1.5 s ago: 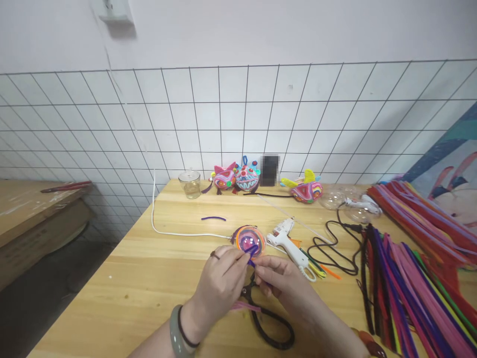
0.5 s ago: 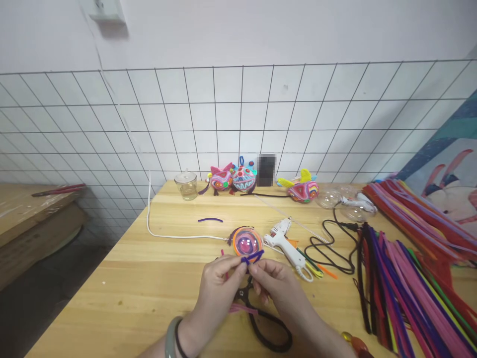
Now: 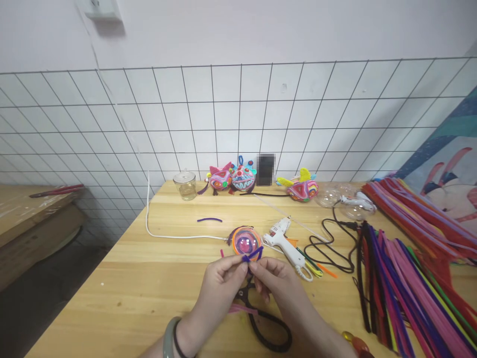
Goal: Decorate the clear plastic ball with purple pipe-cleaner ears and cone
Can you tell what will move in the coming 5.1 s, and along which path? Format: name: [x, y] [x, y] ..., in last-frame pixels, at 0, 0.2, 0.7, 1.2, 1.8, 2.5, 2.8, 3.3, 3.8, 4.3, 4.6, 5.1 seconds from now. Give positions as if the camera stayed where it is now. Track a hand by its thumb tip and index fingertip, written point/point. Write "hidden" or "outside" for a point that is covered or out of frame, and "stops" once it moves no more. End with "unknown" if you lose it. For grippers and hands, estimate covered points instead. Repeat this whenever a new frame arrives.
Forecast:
left hand: [252, 267]/[256, 260] [250, 264]/[253, 263] [243, 253]/[247, 257] [244, 253]/[247, 257] [236, 249]/[242, 254] [249, 260]/[249, 254] [248, 258]/[249, 258] [246, 255]/[247, 258] [243, 254]/[248, 257] [240, 251]/[244, 256] [239, 252]/[245, 259] [241, 251]/[246, 261]
right hand: [249, 262]/[255, 281] [248, 263]/[256, 283] [247, 264]/[248, 274] [244, 270]/[242, 274] [245, 265]/[248, 289] [248, 264]/[254, 282] [248, 268]/[253, 286] [248, 267]/[256, 286] [248, 267]/[257, 286] [252, 259]/[254, 287] [248, 265]/[253, 285] [250, 264]/[255, 289]

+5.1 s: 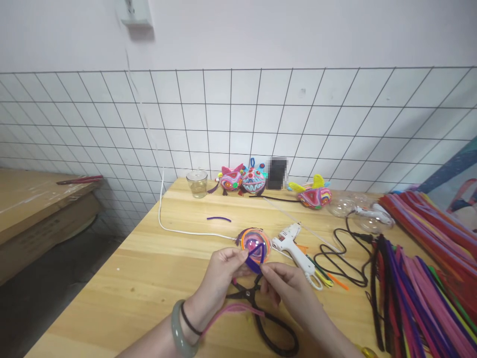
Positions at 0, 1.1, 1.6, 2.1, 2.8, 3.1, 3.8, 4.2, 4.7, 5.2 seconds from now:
left hand: [252, 251]/[256, 261] [255, 255]/[256, 256] [259, 256]/[258, 261] [257, 256]/[260, 267] [257, 256]/[258, 266] [251, 247]/[258, 266] [256, 254]/[259, 268] [257, 256]/[259, 263] [257, 257]/[254, 257] [261, 258]/[261, 271]
right hand: [260, 265]/[263, 290] [264, 260]/[263, 275] [262, 263]/[261, 273] [263, 263]/[263, 274] [264, 260]/[262, 274] [262, 261]/[263, 277] [265, 260]/[264, 276] [263, 263]/[265, 276] [271, 254]/[264, 270] [265, 260]/[266, 276]

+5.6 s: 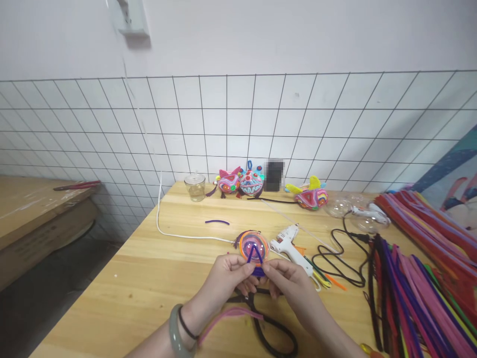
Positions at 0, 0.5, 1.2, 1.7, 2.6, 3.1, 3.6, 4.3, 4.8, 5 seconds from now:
purple pipe-cleaner triangle: [256, 262] [258, 261] [257, 263] [256, 263] [251, 277] [252, 278] [258, 264] stops
left hand: [260, 264]/[258, 278] [257, 262]/[257, 275] [249, 251]/[255, 271] [259, 265]/[255, 276] [253, 258]/[252, 271] [253, 259]/[251, 267] [252, 256]/[255, 268] [258, 267]/[256, 274] stops
right hand: [261, 263]/[262, 279] [265, 261]/[267, 278] [264, 261]/[268, 279] [262, 263]/[265, 278] [254, 272]/[260, 287] [256, 271]/[262, 286] [264, 261]/[268, 279] [266, 260]/[264, 274] [267, 259]/[268, 274] [272, 254]/[269, 279]

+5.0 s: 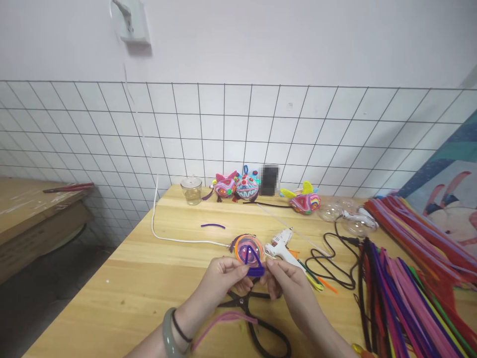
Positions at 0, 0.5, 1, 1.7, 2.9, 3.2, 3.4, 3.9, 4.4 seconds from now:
purple pipe-cleaner triangle: [253, 264] [254, 264] [255, 265] [256, 262] [253, 264] [253, 266] [253, 265] [259, 286] [259, 271]
left hand: [251, 267]/[252, 279] [244, 255]/[253, 277] [252, 268]/[252, 281] [243, 257]/[242, 252] [251, 267]/[245, 255] [250, 266]/[244, 256] [249, 268]/[244, 256] [258, 286]/[258, 276] [258, 281]/[258, 268]
right hand: [266, 257]/[263, 283] [262, 263]/[265, 279] [261, 264]/[265, 281] [263, 262]/[268, 280] [260, 265]/[263, 281] [265, 260]/[264, 282] [262, 263]/[261, 279] [257, 275]/[256, 289] [260, 265]/[260, 277]

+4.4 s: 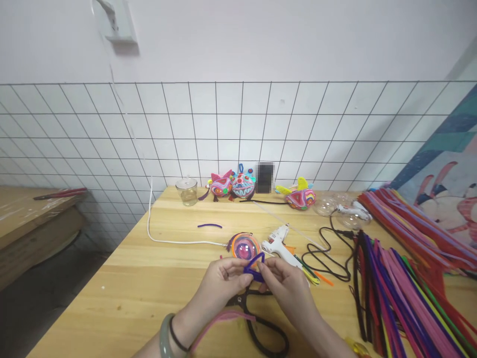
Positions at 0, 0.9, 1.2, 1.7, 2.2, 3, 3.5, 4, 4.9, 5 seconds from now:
purple pipe-cleaner triangle: [255, 268] [244, 262] [229, 248] [214, 238] [216, 238] [216, 240] [219, 240] [224, 240] [234, 252] [237, 254]
long purple pipe cleaner: hidden hidden hidden hidden hidden [387, 278] [392, 279] [365, 287] [244, 321] [244, 321]
left hand: [254, 279]/[254, 266] [242, 261]/[240, 263] [227, 248]/[223, 246] [212, 240]/[210, 240] [215, 240]/[212, 240] [216, 241]/[213, 241] [219, 242]/[217, 239] [221, 243]/[219, 239] [230, 250]/[226, 247] [232, 252]/[228, 249]
right hand: [256, 263]/[257, 274] [255, 270]/[251, 266] [267, 258]/[262, 260] [261, 263]/[255, 275] [260, 259]/[253, 264] [375, 249]/[383, 265] [381, 251]/[381, 261] unknown

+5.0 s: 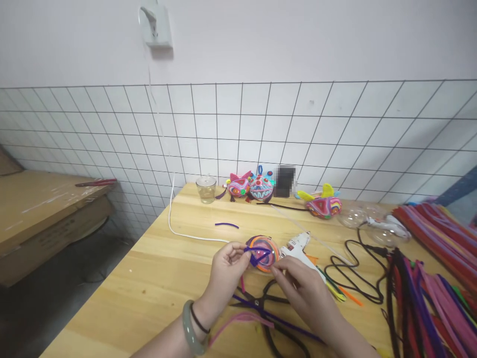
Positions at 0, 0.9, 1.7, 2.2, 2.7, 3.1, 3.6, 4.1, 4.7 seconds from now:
purple pipe-cleaner triangle: [257, 256] [239, 236] [244, 238] [239, 236] [236, 233] [230, 230] [236, 233] [245, 238] [268, 269]
white hot glue gun: [301, 255] [301, 255] [299, 253] [308, 247] [294, 245] [276, 257] [300, 241] [298, 249] [305, 252]
left hand: [253, 253]/[248, 249] [237, 239]/[233, 236] [246, 245]/[236, 234] [245, 244]/[240, 242] [241, 240]/[240, 241] [235, 238]/[235, 237] [240, 240]/[235, 234] [248, 246]/[237, 229] [266, 273]/[264, 247]
right hand: [275, 269]/[271, 273] [309, 253]/[311, 255] [305, 261]/[307, 258] [313, 257]/[314, 248] [291, 261]/[288, 265] [276, 274]/[273, 280] [303, 250]/[302, 243] [303, 259]/[302, 252] [280, 274]/[268, 262]

